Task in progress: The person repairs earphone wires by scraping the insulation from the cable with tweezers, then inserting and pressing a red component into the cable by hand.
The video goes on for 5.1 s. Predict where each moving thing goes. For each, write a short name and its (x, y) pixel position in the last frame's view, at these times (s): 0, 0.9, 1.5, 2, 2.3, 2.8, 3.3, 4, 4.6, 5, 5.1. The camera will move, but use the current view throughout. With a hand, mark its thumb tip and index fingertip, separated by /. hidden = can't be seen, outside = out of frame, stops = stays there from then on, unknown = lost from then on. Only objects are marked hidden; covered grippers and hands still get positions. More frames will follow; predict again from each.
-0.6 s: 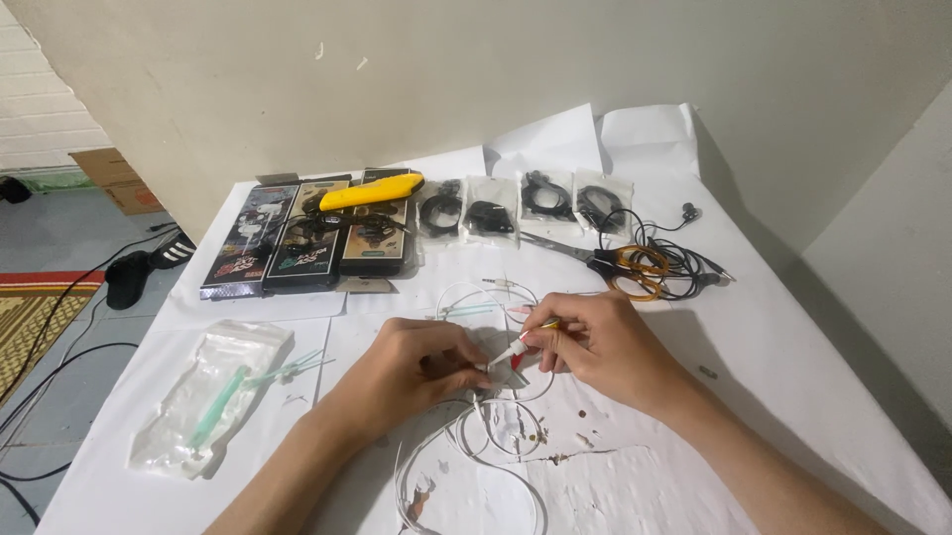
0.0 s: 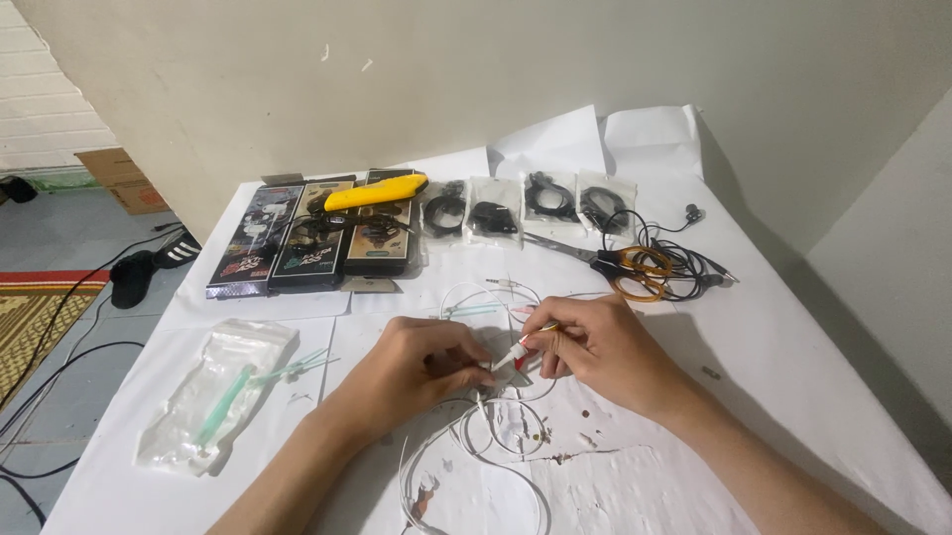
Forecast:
white wired earphones: (486, 424) (482, 417) (474, 407) (483, 405) (483, 408) (473, 414) stops
small yellow glue tube: (538, 333) (580, 318) (607, 309) stops
left hand: (484, 385)/(485, 369) (474, 354)/(481, 334) (461, 340)/(469, 326) (466, 361)/(474, 340) (476, 370)/(485, 349) (480, 358)/(484, 337) (480, 364)/(481, 343) (481, 370)/(485, 343) (485, 374)/(494, 355) (480, 372)/(491, 348) (480, 370)/(489, 349)
right hand: (532, 343)/(529, 346) (579, 293)/(580, 277) (511, 356)/(515, 357) (516, 356)/(520, 355) (516, 358)/(517, 356) (522, 355)/(513, 359) (520, 356)/(516, 361) (515, 360)/(502, 354) (516, 359)/(510, 364) (515, 364)/(516, 373) (514, 365)/(516, 374)

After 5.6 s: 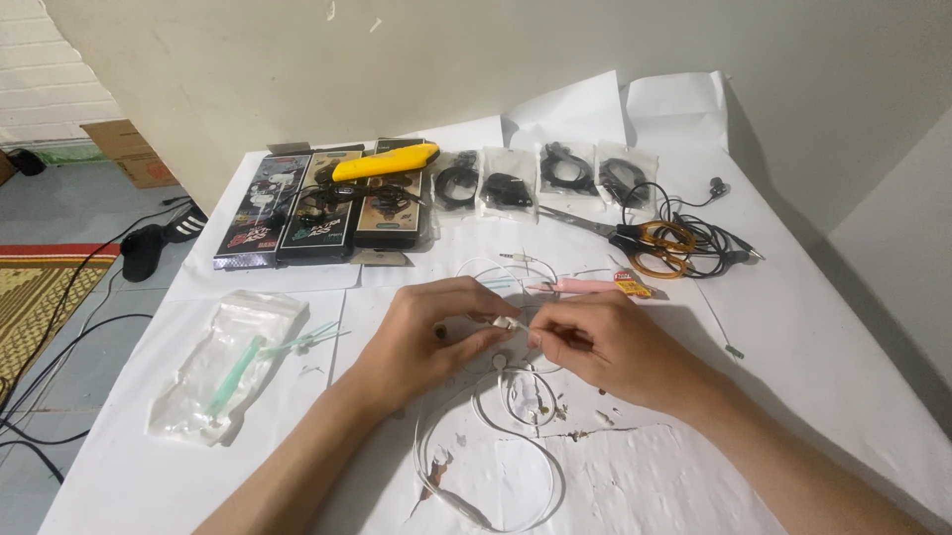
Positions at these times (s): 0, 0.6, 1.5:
left hand: (506, 336)/(515, 315) (499, 339)/(504, 314) (505, 354)/(505, 344)

